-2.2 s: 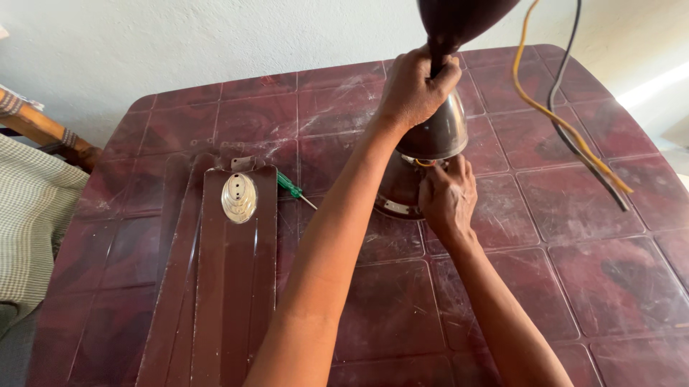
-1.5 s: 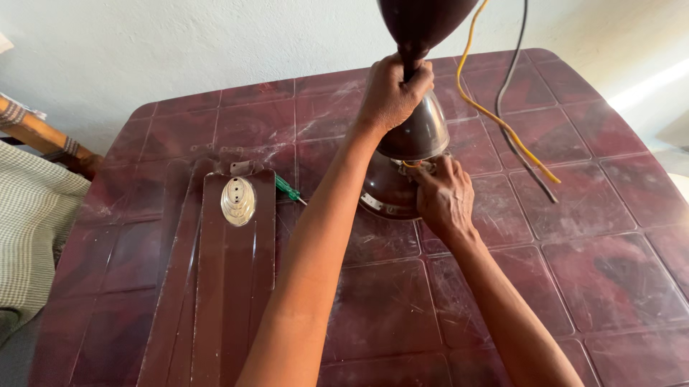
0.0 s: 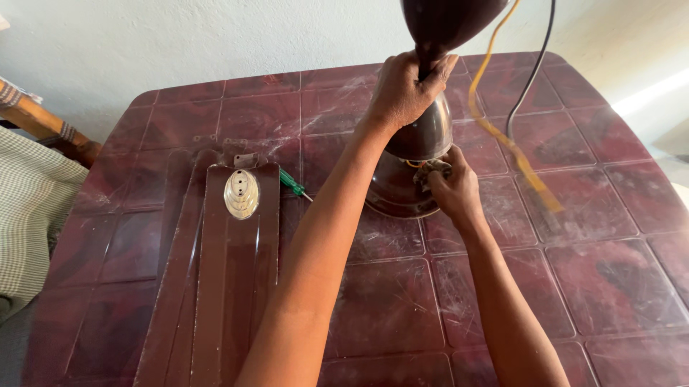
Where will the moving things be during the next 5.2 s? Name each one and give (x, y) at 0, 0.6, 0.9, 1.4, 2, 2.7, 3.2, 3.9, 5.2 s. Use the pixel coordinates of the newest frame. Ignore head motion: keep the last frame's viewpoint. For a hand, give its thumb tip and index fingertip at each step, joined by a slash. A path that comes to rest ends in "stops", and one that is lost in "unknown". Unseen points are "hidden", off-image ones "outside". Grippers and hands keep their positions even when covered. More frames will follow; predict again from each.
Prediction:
dirty beige cleaning rag: (433, 172) (415, 189) (414, 184) (411, 178) (427, 170) (423, 170) (417, 177) (409, 186) hidden
left hand: (456, 61)/(442, 83) (446, 65)/(434, 86) (446, 61)/(432, 85) (441, 54)/(431, 79) (440, 57)/(431, 78) (435, 62)/(430, 68) (436, 63)/(427, 69) (434, 61)/(424, 71) (437, 59)/(419, 79)
right hand: (438, 172)/(440, 145) (422, 197)/(417, 168) (418, 189)/(426, 181) (414, 178)/(424, 170) (428, 165)/(430, 154) (417, 189)/(415, 180) (435, 185)/(429, 174) (415, 207)/(417, 204) (438, 179)/(434, 161)

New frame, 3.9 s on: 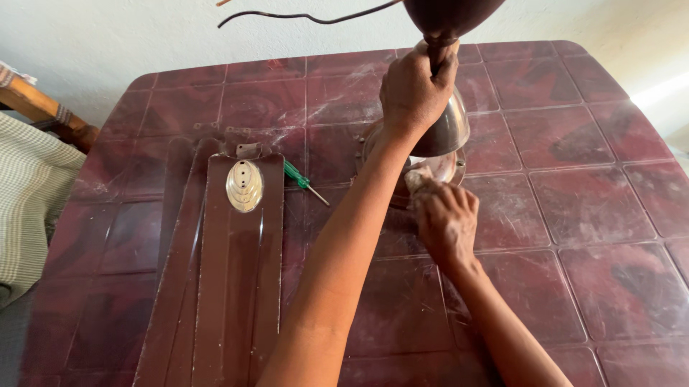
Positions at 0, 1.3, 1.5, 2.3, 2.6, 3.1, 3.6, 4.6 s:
brown ceiling fan motor with downrod and canopies: (445, 131) (445, 135) (450, 136) (459, 139) (456, 142) (461, 143) (457, 145) (470, 145)
dirty beige cleaning rag: (419, 181) hidden hidden (444, 174) (439, 181) (437, 182) (428, 189) (444, 183)
left hand: (454, 50)/(443, 61) (458, 49)/(437, 70) (459, 46)/(440, 68) (468, 54)/(450, 73) (469, 60)/(451, 77) (473, 57)/(453, 73) (469, 60)/(458, 80) (490, 53)/(470, 71)
right hand: (424, 203)/(426, 200) (449, 174)/(446, 156) (419, 214)/(410, 201) (449, 187)/(443, 170) (435, 199)/(426, 188) (437, 205)/(435, 187) (446, 207)/(433, 193) (422, 209)/(442, 185)

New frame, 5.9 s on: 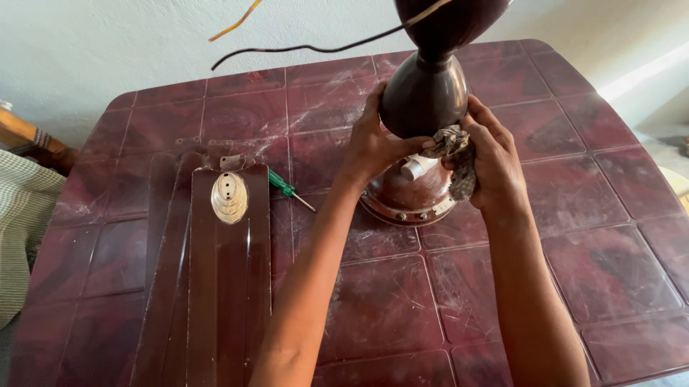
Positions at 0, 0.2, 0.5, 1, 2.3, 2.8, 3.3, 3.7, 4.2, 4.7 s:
brown ceiling fan motor with downrod and canopies: (424, 105) (427, 105) (428, 106) (426, 97) (418, 107) (421, 100) (418, 94) stops
dirty beige cleaning rag: (456, 156) (468, 156) (423, 183) (416, 191) (441, 165) (441, 156) (467, 199) (467, 193) (469, 195) (465, 206)
left hand: (433, 148)/(387, 80) (437, 142)/(392, 79) (438, 141)/(393, 79) (453, 121)/(383, 79) (448, 130)/(377, 98) (444, 124)/(378, 80) (447, 121)/(375, 84) (442, 112)/(370, 81) (444, 114)/(375, 77) (448, 114)/(375, 79)
right hand: (469, 120)/(457, 97) (493, 139)/(494, 130) (417, 202)/(425, 180) (417, 203)/(421, 183) (427, 187)/(427, 167) (427, 175)/(427, 162) (419, 189)/(421, 168) (419, 189)/(423, 169) (428, 191)/(427, 177) (416, 198)/(414, 188)

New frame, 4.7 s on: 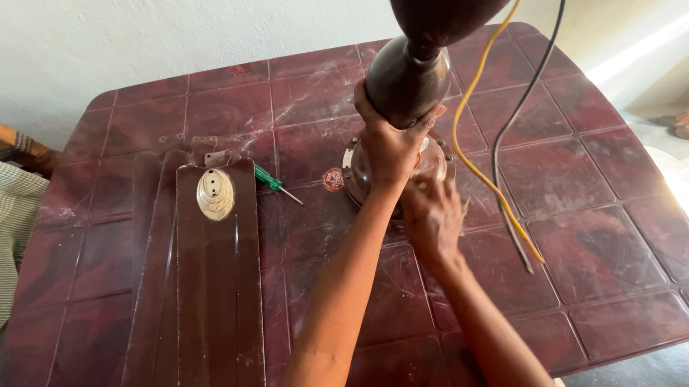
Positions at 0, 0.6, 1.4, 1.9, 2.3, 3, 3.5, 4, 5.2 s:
brown ceiling fan motor with downrod and canopies: (407, 90) (396, 94) (402, 94) (408, 94) (407, 92) (419, 93) (419, 92) (424, 98) (433, 100)
dirty beige cleaning rag: (456, 202) (446, 176) (471, 210) (460, 195) (451, 183) (480, 214) (466, 191) (452, 168) (443, 128)
left hand: (437, 109)/(362, 75) (430, 112)/(350, 86) (437, 110)/(354, 82) (442, 116)/(361, 84) (440, 108)/(362, 83) (451, 112)/(371, 75) (452, 114)/(374, 78) (453, 122)/(377, 81) (448, 138)/(399, 77)
right hand: (407, 195)/(406, 185) (420, 191)/(416, 178) (421, 169)/(417, 158) (426, 176)/(424, 163) (428, 193)/(423, 182) (425, 179)/(426, 170) (428, 174)/(430, 164) (465, 161)/(462, 152) (445, 129)/(469, 92)

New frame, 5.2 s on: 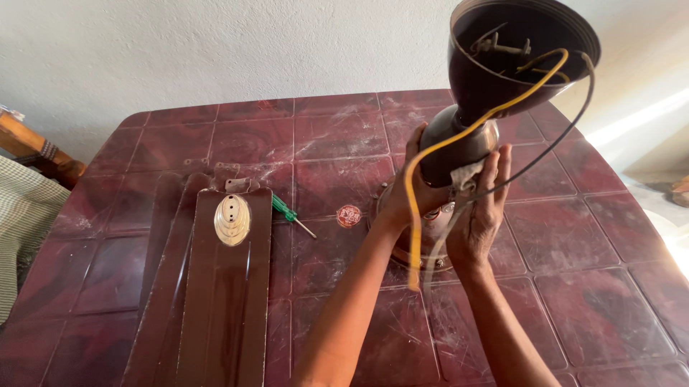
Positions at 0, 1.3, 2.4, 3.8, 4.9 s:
brown ceiling fan motor with downrod and canopies: (456, 148) (459, 151) (453, 160) (439, 185) (441, 196)
dirty beige cleaning rag: (466, 177) (465, 138) (470, 188) (445, 204) (458, 228)
left hand: (468, 185)/(423, 123) (497, 135)/(455, 117) (467, 139)/(459, 132) (442, 184)/(432, 157) (420, 181)/(421, 179)
right hand: (468, 179)/(494, 147) (490, 131)/(482, 132) (471, 135)/(453, 148) (448, 153)/(434, 165) (466, 158)/(436, 171)

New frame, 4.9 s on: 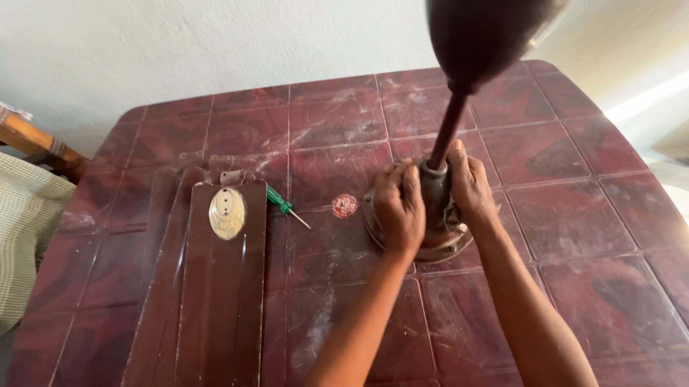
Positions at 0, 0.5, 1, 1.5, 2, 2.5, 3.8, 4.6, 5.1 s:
dirty beige cleaning rag: (453, 213) (458, 211) (445, 197) (459, 223) (445, 190) (441, 187) (429, 134) (441, 181) (448, 208)
left hand: (410, 166)/(413, 164) (409, 164)/(399, 150) (403, 161)/(410, 153) (408, 159)/(410, 155) (405, 162)/(404, 159) (408, 168)/(407, 169) (443, 179)/(411, 147) (445, 187)/(413, 151) (419, 174)/(415, 143)
right hand: (459, 140)/(431, 155) (459, 136)/(437, 156) (461, 122)/(424, 146) (458, 167)/(452, 174) (446, 144)/(431, 156) (444, 135)/(426, 148) (445, 138)/(430, 141) (456, 158)/(446, 153) (445, 144)/(436, 160)

